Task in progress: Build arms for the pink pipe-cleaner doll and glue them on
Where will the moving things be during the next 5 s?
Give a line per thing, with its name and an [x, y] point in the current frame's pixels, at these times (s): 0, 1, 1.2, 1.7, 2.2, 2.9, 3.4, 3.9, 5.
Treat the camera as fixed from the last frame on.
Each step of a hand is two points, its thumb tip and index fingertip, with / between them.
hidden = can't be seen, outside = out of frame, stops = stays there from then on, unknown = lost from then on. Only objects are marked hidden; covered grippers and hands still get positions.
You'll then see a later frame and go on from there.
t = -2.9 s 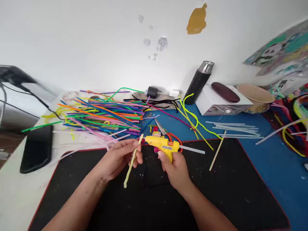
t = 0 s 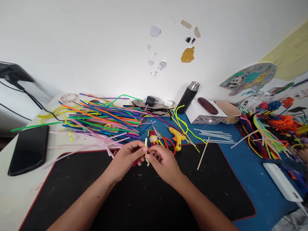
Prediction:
pale yellow twisted pipe cleaner: [146, 151] [173, 141] [171, 138] [166, 143] [162, 147] [146, 159] [148, 158] [149, 158] [148, 160]
left hand: [149, 147]/[147, 152] [131, 131]/[131, 132] [133, 134]/[133, 133] [140, 142]/[142, 140] [140, 141]/[141, 141] [144, 143]/[143, 142] [145, 143]/[144, 144] [146, 142]/[145, 144] [146, 144]/[146, 145]
right hand: [146, 155]/[146, 155] [177, 135]/[174, 139] [174, 133]/[171, 138] [169, 139]/[166, 143] [163, 143]/[162, 148] [145, 156]/[146, 163] [147, 154]/[149, 161] [147, 153]/[150, 161] [146, 155]/[148, 163]

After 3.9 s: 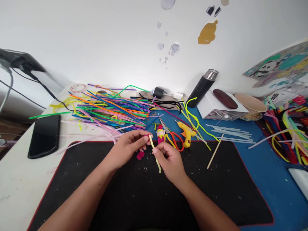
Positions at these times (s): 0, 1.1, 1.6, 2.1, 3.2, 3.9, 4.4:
small pink pipe-cleaner piece: [147, 137] [146, 138] [147, 138] [147, 138] [148, 140] [147, 147] [146, 148]
left hand: [152, 137]/[152, 138] [153, 139]/[152, 139] [149, 140]/[151, 138] [150, 140]/[151, 138] [151, 140]/[150, 138] [151, 142]/[151, 139] [152, 143]/[151, 138]
right hand: [153, 148]/[156, 156] [152, 150]/[154, 158] [152, 151]/[153, 157] [152, 153]/[153, 157] [151, 149]/[150, 147] [150, 146]/[150, 151] [150, 146]/[149, 151]

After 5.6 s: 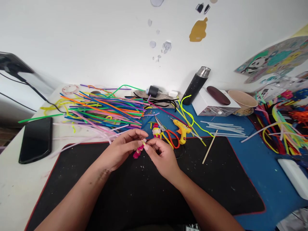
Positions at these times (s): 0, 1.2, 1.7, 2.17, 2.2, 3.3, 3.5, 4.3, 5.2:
small pink pipe-cleaner piece: [141, 148] [140, 147] [139, 147] [139, 147] [139, 147] [141, 140] [141, 140] [142, 141] [141, 143]
left hand: [144, 142]/[146, 137] [144, 140]/[146, 137] [144, 140]/[145, 137] [142, 136]/[145, 137] [142, 134]/[145, 136] [145, 143]/[143, 136] stops

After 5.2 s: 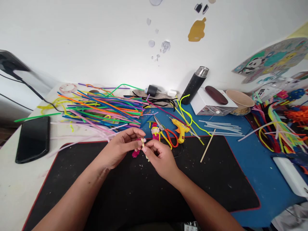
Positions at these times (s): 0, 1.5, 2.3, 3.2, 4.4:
left hand: [144, 143]/[144, 136] [145, 142]/[144, 135] [144, 142]/[142, 136] [146, 143]/[143, 142] [149, 143]/[146, 143]

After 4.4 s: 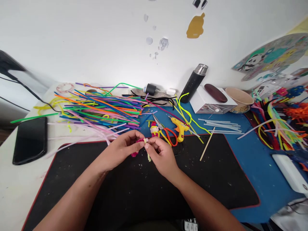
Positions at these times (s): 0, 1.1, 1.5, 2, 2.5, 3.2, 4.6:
small pink pipe-cleaner piece: [141, 141] [141, 141] [140, 141] [138, 138] [138, 137] [139, 138] [140, 151]
left hand: [147, 142]/[144, 143] [147, 143]/[145, 142] [147, 142]/[144, 143] [143, 140]/[141, 140] [144, 139]/[141, 140] [145, 140]/[142, 141] [145, 147]/[142, 152]
right hand: [145, 144]/[146, 148] [145, 145]/[145, 149] [144, 146]/[145, 149] [141, 150]/[142, 152] [142, 149]/[144, 153] [145, 149]/[146, 153] [147, 149]/[149, 151]

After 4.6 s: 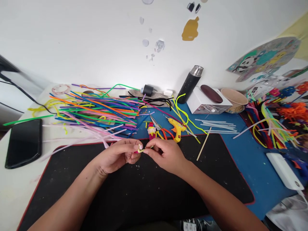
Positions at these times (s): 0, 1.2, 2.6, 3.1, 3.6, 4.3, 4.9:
small pink pipe-cleaner piece: [136, 152] [139, 156] [139, 145] [139, 144] [132, 135] [135, 138] [134, 137]
left hand: [141, 148]/[139, 152] [144, 153]/[142, 156] [142, 148]/[145, 146] [143, 146]/[144, 145] [138, 137]/[135, 136] [142, 140]/[139, 138] [142, 139]/[139, 138]
right hand: [144, 150]/[146, 152] [144, 156]/[138, 150] [146, 149]/[144, 147] [145, 148]/[143, 146] [147, 146]/[150, 150] [140, 148]/[143, 154] [139, 149]/[141, 155]

